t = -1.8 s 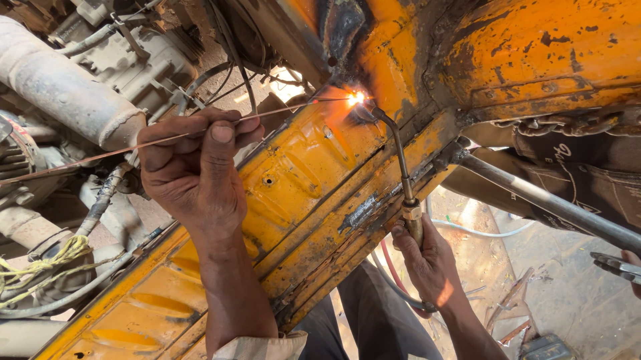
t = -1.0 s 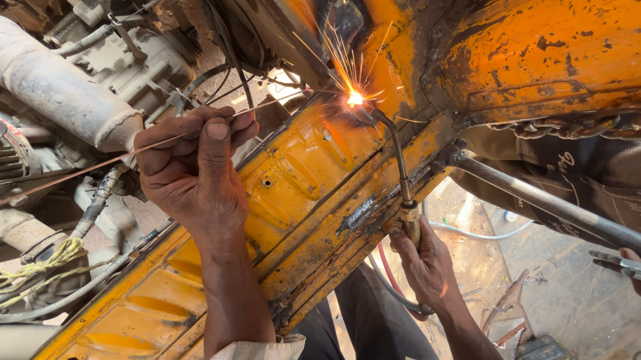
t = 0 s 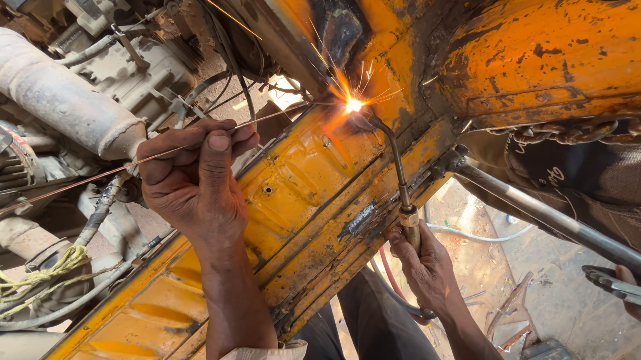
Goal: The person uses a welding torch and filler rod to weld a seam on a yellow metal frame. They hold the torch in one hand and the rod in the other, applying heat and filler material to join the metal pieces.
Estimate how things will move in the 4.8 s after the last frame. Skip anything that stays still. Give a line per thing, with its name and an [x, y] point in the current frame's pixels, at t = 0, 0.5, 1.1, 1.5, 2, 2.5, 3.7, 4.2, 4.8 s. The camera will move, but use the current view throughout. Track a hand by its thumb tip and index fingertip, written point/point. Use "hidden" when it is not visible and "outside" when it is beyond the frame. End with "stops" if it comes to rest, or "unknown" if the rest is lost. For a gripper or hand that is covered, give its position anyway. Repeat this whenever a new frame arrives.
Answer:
right hand: [395, 237]/[390, 234] [395, 239]/[390, 231] [394, 237]/[389, 230] [393, 238]/[389, 230] [396, 238]/[390, 230] [398, 237]/[392, 229] [395, 234]/[390, 226] [394, 232]/[390, 221] [397, 231]/[391, 220]

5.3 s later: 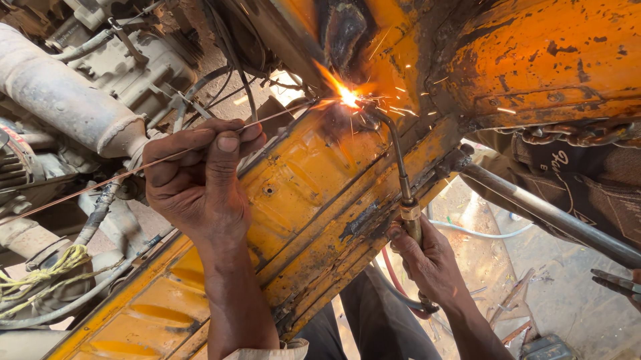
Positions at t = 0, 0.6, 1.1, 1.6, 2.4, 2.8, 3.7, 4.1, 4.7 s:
thin copper filler rod: [172, 156] [178, 154] [173, 156] [168, 158] [155, 167] [145, 171] stops

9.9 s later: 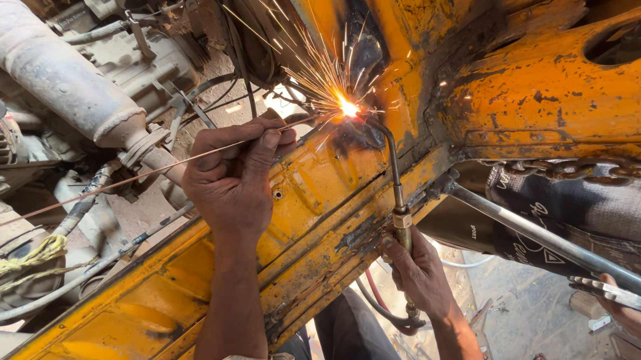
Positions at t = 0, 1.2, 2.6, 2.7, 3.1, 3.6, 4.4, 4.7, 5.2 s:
brass gas welding torch: [402, 217] [398, 220] [396, 216] [395, 218] [427, 239] [416, 283] [400, 290] stops
thin copper filler rod: [173, 164] [168, 164] [164, 174] [163, 174] [205, 162] [260, 288] [250, 306] [251, 319] [252, 318]
left hand: [271, 135]/[257, 128] [271, 135]/[258, 127] [270, 135]/[258, 129] [270, 135]/[259, 129] [261, 141]/[237, 140] [327, 239]/[311, 238] [333, 253]/[312, 257] [331, 256]/[318, 254] [339, 253]/[328, 253]
right hand: [390, 240]/[383, 235] [387, 240]/[379, 239] [383, 236]/[375, 232] [384, 238]/[375, 229] [408, 260]/[399, 250] [390, 309]/[394, 319] [385, 306]/[380, 304] stops

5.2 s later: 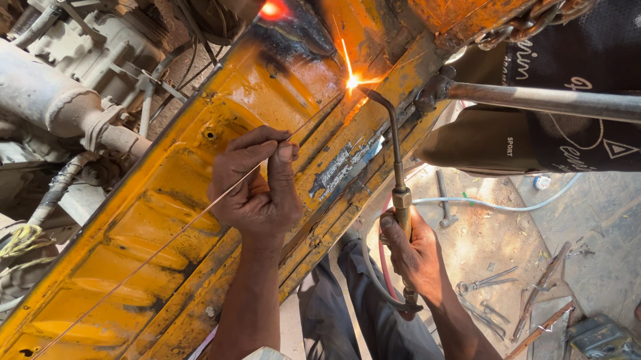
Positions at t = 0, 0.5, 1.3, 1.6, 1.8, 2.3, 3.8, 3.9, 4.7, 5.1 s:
thin copper filler rod: [187, 225] [202, 222] [211, 212] [215, 208] [216, 205] [216, 203] [220, 196] [220, 196] [222, 192] [227, 189]
left hand: [285, 145]/[268, 144] [284, 140]/[276, 135] [292, 138]/[284, 136] [294, 137]/[286, 135] [290, 137]/[282, 135] [290, 139]/[282, 133] [291, 138]/[284, 131] stops
right hand: [388, 220]/[385, 223] [386, 219]/[382, 220] [384, 216]/[381, 219] [381, 216]/[379, 217] [381, 215]/[379, 217] [379, 213]/[379, 218] [381, 211]/[378, 215] stops

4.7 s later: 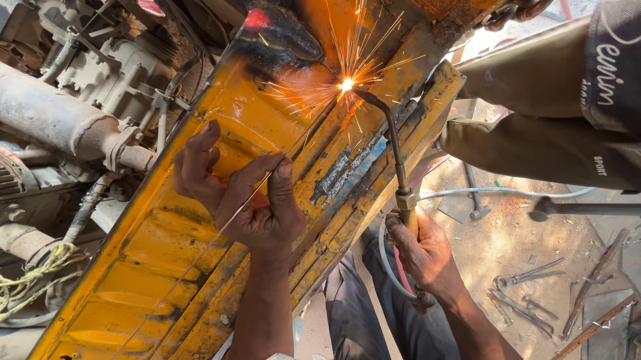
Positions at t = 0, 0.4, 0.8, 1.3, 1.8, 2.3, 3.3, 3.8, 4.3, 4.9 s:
brass gas welding torch: [406, 200] [405, 199] [405, 198] [404, 195] [406, 194] [407, 192] [408, 190] [408, 188] stops
right hand: [393, 223]/[390, 226] [392, 223]/[390, 224] [389, 221]/[389, 224] [391, 219]/[390, 222] [392, 217]/[390, 220] [393, 216]/[392, 218] [395, 215]/[393, 217] [396, 211]/[394, 213] stops

